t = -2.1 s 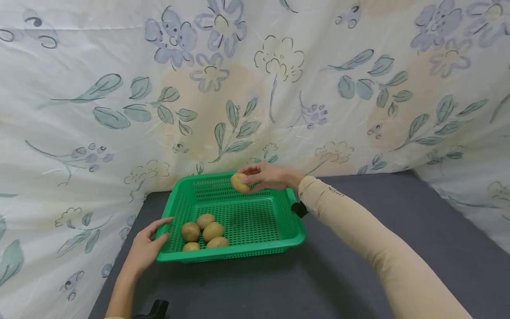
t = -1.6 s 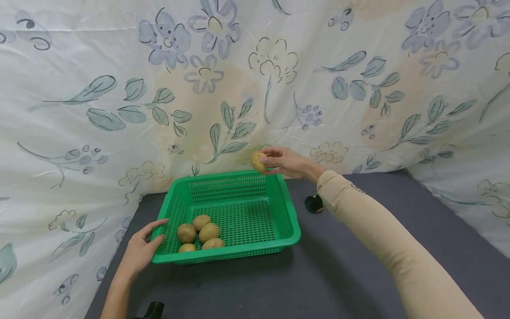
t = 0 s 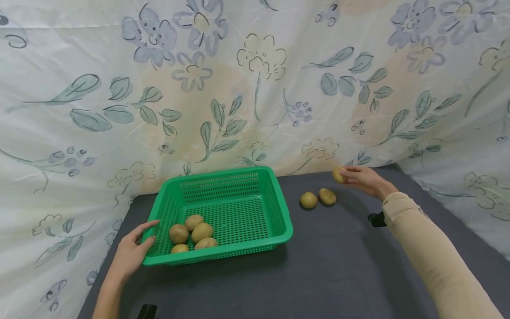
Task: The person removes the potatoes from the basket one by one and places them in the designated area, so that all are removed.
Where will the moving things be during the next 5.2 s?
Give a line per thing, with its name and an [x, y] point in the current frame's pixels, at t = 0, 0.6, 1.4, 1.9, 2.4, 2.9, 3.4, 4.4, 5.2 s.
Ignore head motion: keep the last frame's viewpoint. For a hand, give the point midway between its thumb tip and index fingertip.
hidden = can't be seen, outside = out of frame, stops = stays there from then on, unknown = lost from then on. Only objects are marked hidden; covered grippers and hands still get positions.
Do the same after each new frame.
small yellow-brown potato: [339, 175] [346, 190] stops
right hand: [343, 170] [350, 186] [349, 188] [355, 183] [364, 170] [361, 154] [342, 143] [295, 136] [254, 142]

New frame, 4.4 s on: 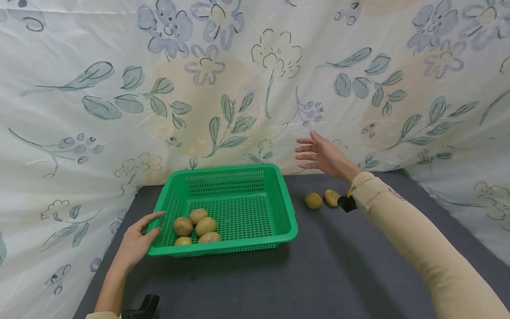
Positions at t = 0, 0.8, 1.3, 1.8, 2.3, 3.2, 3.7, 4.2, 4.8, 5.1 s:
right hand: [306, 136] [264, 139] [244, 156] [226, 180] [216, 195] [209, 225] [207, 235] [205, 239] [206, 238] [210, 232]

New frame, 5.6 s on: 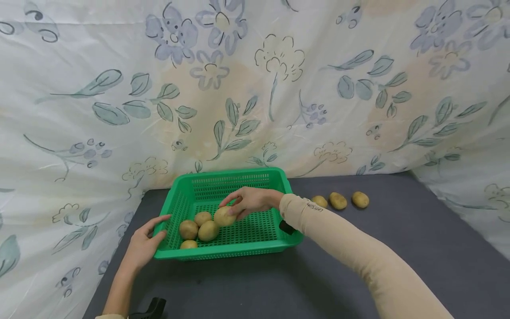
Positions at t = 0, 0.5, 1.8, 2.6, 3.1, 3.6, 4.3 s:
oblong yellow-brown potato: [225, 216] [236, 192] [302, 157] [350, 164] [366, 173] [376, 182] [378, 194]
right hand: [226, 212] [239, 187] [309, 152] [358, 159] [374, 168] [384, 179] [385, 190]

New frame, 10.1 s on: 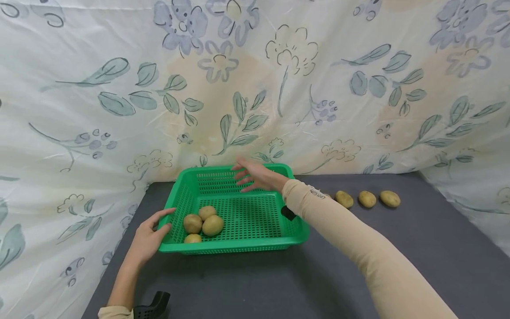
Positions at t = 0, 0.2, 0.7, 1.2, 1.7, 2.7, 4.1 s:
large oval yellow potato: [213, 225] [213, 225] [213, 225] [213, 225] [213, 225] [212, 228] [228, 196]
right hand: [235, 165] [229, 176] [223, 188] [220, 202] [215, 214] [212, 228] [229, 194]

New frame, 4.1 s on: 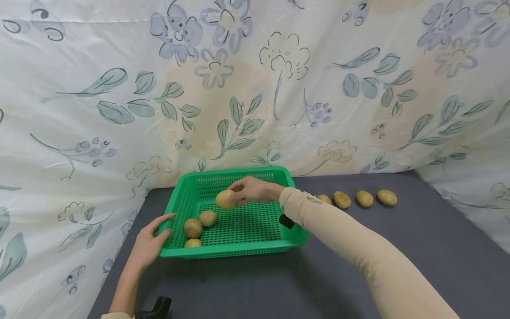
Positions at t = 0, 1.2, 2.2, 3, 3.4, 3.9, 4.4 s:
large oval yellow potato: [226, 199] [260, 173] [307, 171] [322, 195] [324, 207] [325, 217] [325, 219]
right hand: [228, 196] [264, 169] [311, 169] [328, 191] [331, 202] [328, 215] [329, 216]

